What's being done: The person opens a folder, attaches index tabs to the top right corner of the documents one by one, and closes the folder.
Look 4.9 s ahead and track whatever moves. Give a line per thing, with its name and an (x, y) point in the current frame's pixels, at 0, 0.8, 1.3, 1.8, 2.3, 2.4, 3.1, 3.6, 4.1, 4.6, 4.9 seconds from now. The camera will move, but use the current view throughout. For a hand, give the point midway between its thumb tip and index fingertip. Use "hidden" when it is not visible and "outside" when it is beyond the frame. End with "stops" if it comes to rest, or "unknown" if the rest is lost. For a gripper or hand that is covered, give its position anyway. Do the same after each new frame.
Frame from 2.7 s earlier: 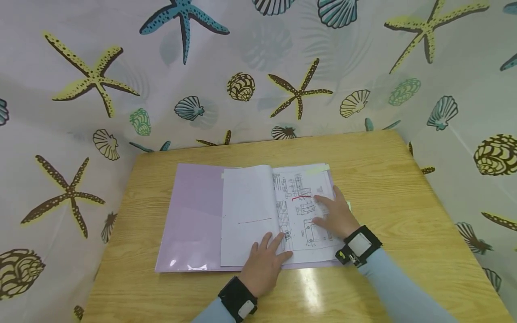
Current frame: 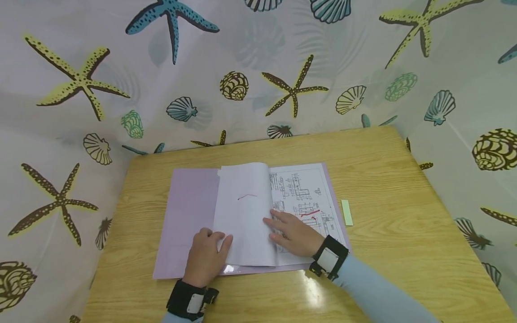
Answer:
pale green index tab pad: (347, 213) (347, 213) (347, 213) (348, 207) (348, 209) (347, 209) (315, 210) (294, 237) stops
left hand: (231, 233) (257, 232) (258, 229) (267, 221) (266, 221) (265, 219) (278, 209) (292, 232) (290, 230) (290, 227) (288, 224)

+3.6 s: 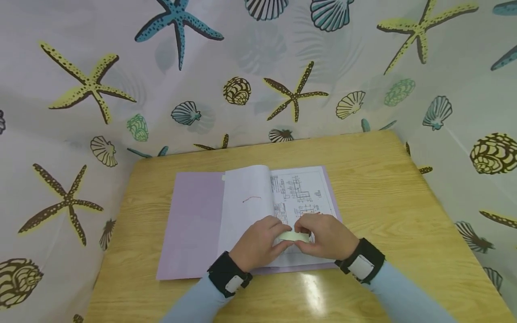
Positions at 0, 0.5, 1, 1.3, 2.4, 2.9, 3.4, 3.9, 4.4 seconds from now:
pale green index tab pad: (294, 236) (292, 234) (292, 231) (293, 230) (292, 229) (292, 229) (293, 231) (290, 229) (334, 203)
single pale green index tab: hidden hidden hidden hidden hidden (287, 222) (281, 224) (270, 218) (271, 220)
left hand: (292, 233) (291, 230) (290, 227) (289, 225) (291, 224) (287, 222) (282, 221) (274, 216) (274, 219)
right hand: (296, 234) (292, 232) (291, 228) (293, 229) (294, 227) (295, 226) (296, 227) (298, 224) (338, 203)

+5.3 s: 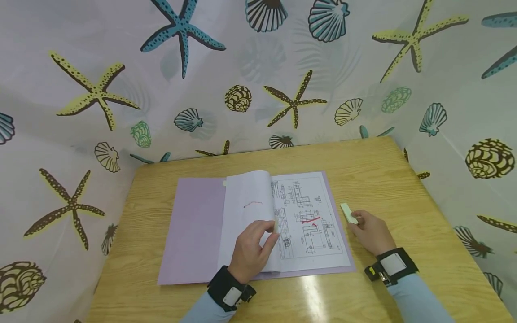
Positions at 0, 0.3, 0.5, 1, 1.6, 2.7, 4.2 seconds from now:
single pale green index tab: (276, 227) (276, 228) (276, 228) (287, 235) (292, 237) (320, 191) (309, 179)
left hand: (278, 226) (279, 227) (278, 227) (286, 234) (288, 237) (303, 252) (303, 260)
right hand: (348, 215) (346, 214) (345, 214) (310, 220) (290, 232) (320, 186) (310, 176)

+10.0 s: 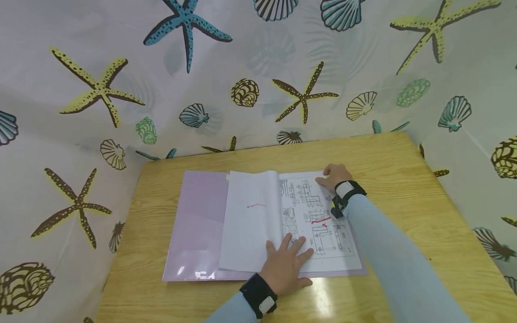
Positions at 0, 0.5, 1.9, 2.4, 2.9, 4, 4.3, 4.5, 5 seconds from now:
right hand: (320, 177) (322, 175) (319, 174) (319, 174) (319, 175) (321, 175) (322, 173) (320, 174) (317, 188)

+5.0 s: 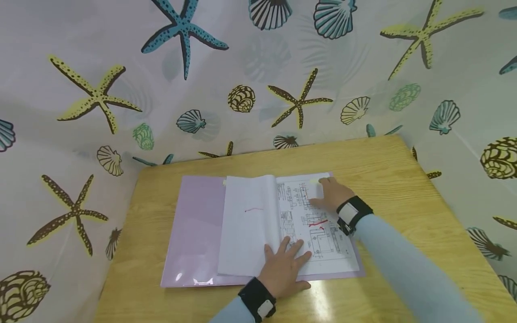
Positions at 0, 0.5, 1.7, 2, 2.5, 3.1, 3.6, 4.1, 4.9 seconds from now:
drawing sheet with red line and scribble: (313, 224) (313, 224) (313, 224) (313, 224) (312, 224) (315, 222) (314, 222) (299, 219) (268, 218)
single pale green index tab: (316, 181) (322, 180) (322, 180) (322, 180) (321, 180) (323, 176) (321, 172) (294, 164) hidden
left hand: (311, 264) (299, 252) (263, 261) unknown
right hand: (314, 191) (325, 224) (323, 230) (322, 230) (320, 231) (336, 216) (339, 214) (304, 225) (312, 226)

